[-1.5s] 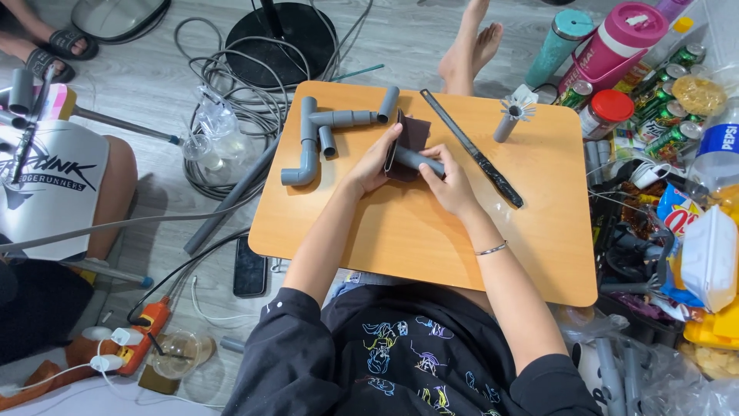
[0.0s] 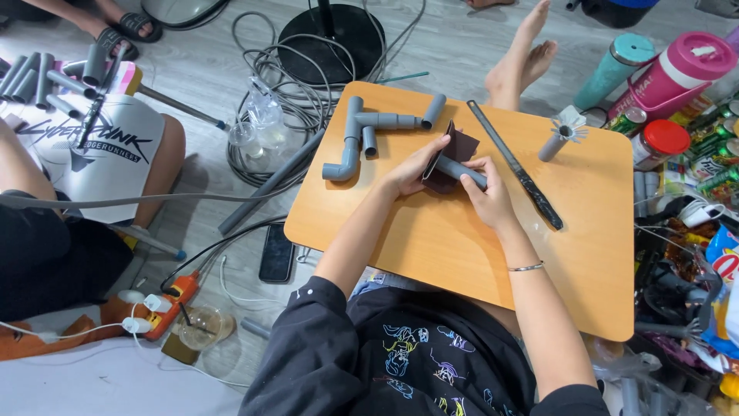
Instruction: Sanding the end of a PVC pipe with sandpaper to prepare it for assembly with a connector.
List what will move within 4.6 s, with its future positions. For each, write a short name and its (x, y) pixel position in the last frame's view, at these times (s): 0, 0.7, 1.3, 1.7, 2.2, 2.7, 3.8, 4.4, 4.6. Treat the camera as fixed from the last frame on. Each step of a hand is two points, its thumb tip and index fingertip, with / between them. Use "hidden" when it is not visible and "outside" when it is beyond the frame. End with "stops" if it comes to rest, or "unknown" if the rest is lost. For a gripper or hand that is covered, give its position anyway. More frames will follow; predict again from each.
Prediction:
short gray PVC pipe: (462, 172) (489, 150) (462, 165) (450, 185) (463, 171) (469, 167) (456, 188) (473, 163) (473, 158)
left hand: (447, 131)/(454, 134) (445, 139)/(450, 138) (449, 136)/(447, 123) (451, 137)/(449, 117) (455, 142)/(452, 120) (460, 153)/(456, 120) (452, 138)/(451, 117) (457, 147)/(459, 125) (457, 153)/(465, 130)
right hand: (462, 175)/(464, 166) (489, 155)/(492, 149) (460, 170)/(465, 159) (449, 189)/(449, 179) (464, 176)/(464, 165) (464, 169)/(464, 154) (454, 190)/(452, 178) (468, 168)/(471, 157) (469, 165)/(475, 148)

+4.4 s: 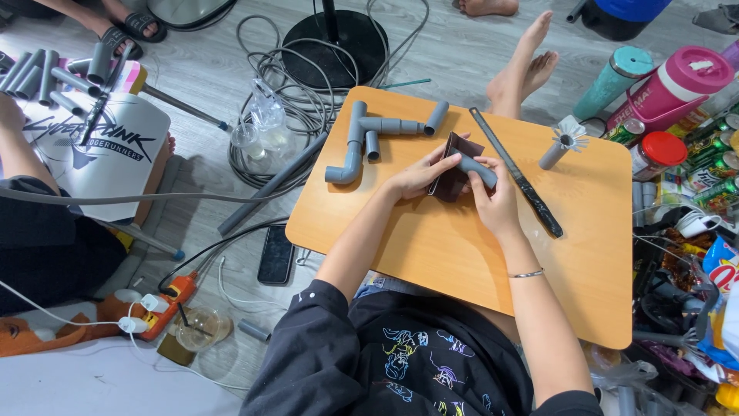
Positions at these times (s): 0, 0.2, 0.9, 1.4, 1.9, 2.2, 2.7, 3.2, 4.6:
folded dark brown sandpaper: (455, 165) (452, 170) (451, 156) (447, 149) (451, 151) (450, 151) (449, 155) (452, 155) (444, 164)
short gray PVC pipe: (476, 169) (476, 163) (456, 195) (463, 193) (465, 193) (464, 195) (460, 198) (458, 197) (497, 189)
left hand: (460, 152)/(463, 131) (460, 158)/(468, 136) (456, 142)/(454, 120) (458, 145)/(447, 131) (459, 150)/(452, 130) (457, 148)/(453, 135) (458, 154)/(454, 145) (463, 159)/(456, 146) (454, 160)/(447, 149)
right hand: (471, 173)/(475, 162) (473, 170)/(479, 153) (453, 200)/(456, 184) (437, 200)/(449, 178) (443, 194)/(451, 183) (444, 192)/(448, 187) (442, 197)/(446, 185) (444, 196)/(448, 180) (481, 183)/(480, 180)

